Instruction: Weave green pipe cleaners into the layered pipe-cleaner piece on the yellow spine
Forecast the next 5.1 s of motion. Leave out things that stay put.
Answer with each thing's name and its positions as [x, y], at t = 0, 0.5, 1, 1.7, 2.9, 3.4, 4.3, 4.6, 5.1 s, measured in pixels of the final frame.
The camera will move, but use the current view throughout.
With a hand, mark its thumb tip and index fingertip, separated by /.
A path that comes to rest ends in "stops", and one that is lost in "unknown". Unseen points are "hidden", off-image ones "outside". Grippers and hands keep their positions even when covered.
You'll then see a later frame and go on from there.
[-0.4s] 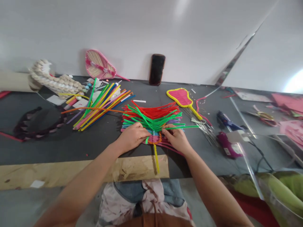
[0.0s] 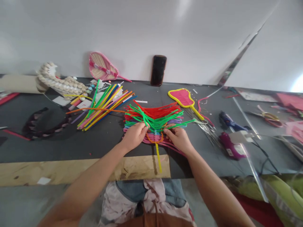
green pipe cleaner: [161, 129] [156, 128] [156, 128] [155, 128] [155, 126] [155, 125] [154, 123] [154, 122] [154, 127]
left hand: [148, 127]/[147, 131] [149, 132]/[151, 133] [149, 130]/[147, 133] [150, 130]/[150, 133] [154, 128]/[153, 129] [153, 126]/[153, 127] [154, 124]/[152, 129] [153, 124]/[152, 129] [146, 124]/[145, 127]
right hand: [164, 129]/[163, 133] [164, 129]/[164, 134] [161, 129]/[161, 133] [161, 128]/[162, 133] [159, 128]/[157, 130] [158, 127]/[158, 130] [157, 126]/[154, 127] [157, 121]/[157, 123] [162, 120]/[163, 124]

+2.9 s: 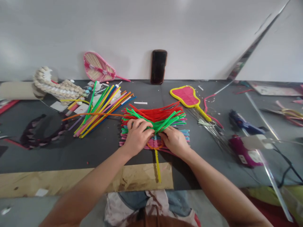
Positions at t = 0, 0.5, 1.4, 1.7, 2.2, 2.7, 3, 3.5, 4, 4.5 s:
left hand: [154, 133]/[154, 133] [153, 131]/[154, 131] [154, 129]/[152, 134] [153, 129]/[152, 134] [146, 129]/[145, 132] [137, 123]/[126, 105] [161, 158]/[165, 148] [158, 151]/[157, 135] [157, 150]/[156, 138] [159, 153]/[156, 136]
right hand: [161, 133]/[159, 134] [160, 131]/[159, 134] [158, 130]/[155, 132] [158, 126]/[157, 128] [163, 125]/[164, 129] [162, 126]/[163, 130] [163, 126]/[163, 129] [166, 125]/[167, 126] [154, 142]/[149, 132] [154, 147]/[154, 134]

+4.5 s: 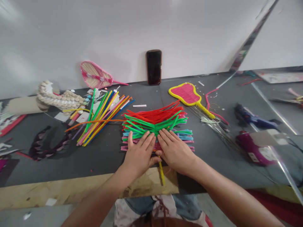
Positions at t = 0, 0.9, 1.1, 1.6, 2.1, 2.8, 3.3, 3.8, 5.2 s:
left hand: [161, 156]/[158, 139] [161, 159]/[157, 147] [162, 160]/[157, 148] [163, 161]/[158, 147] [163, 161]/[159, 144] [155, 125]/[157, 117] [153, 127]/[149, 115] [152, 129]/[149, 115] [162, 149]/[161, 138]
right hand: [156, 150]/[156, 136] [159, 135]/[162, 139] [159, 134]/[161, 138] [159, 134]/[161, 137] [161, 139]/[156, 135] [161, 123]/[158, 112] [160, 127]/[162, 115] [162, 127]/[161, 116] [169, 135]/[166, 135]

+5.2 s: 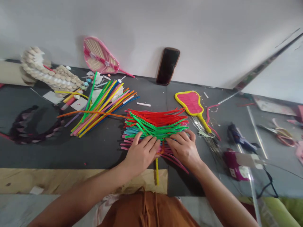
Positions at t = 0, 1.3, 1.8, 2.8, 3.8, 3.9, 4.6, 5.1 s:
right hand: [169, 141]/[166, 140] [167, 138]/[167, 135] [166, 137]/[165, 134] [161, 136]/[165, 135] [175, 145]/[172, 137] [181, 143]/[177, 138] [179, 137]/[178, 139] [197, 139]/[192, 135]

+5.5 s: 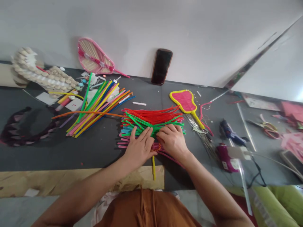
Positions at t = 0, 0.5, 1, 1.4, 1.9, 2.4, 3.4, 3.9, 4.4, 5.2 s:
left hand: [156, 150]/[152, 143] [156, 149]/[153, 138] [156, 149]/[153, 137] [155, 151]/[153, 142] [156, 150]/[153, 142] [156, 150]/[154, 141] [157, 152]/[155, 137] [157, 152]/[155, 136] unknown
right hand: [157, 135]/[158, 137] [158, 134]/[158, 136] [157, 134]/[157, 135] [156, 134]/[158, 137] [156, 134]/[157, 137] [158, 135]/[159, 137] [161, 130]/[162, 133] [162, 132]/[163, 134] [178, 130]/[178, 133] [164, 128]/[164, 131]

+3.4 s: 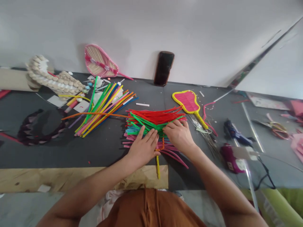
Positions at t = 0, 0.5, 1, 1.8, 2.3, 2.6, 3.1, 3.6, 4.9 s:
right hand: [165, 130]/[165, 133] [165, 132]/[166, 134] [181, 130]/[181, 133] [167, 128]/[167, 131] [186, 127]/[185, 130] [173, 125]/[172, 127] [180, 129]/[179, 132] [175, 124]/[174, 127] [182, 124]/[180, 124]

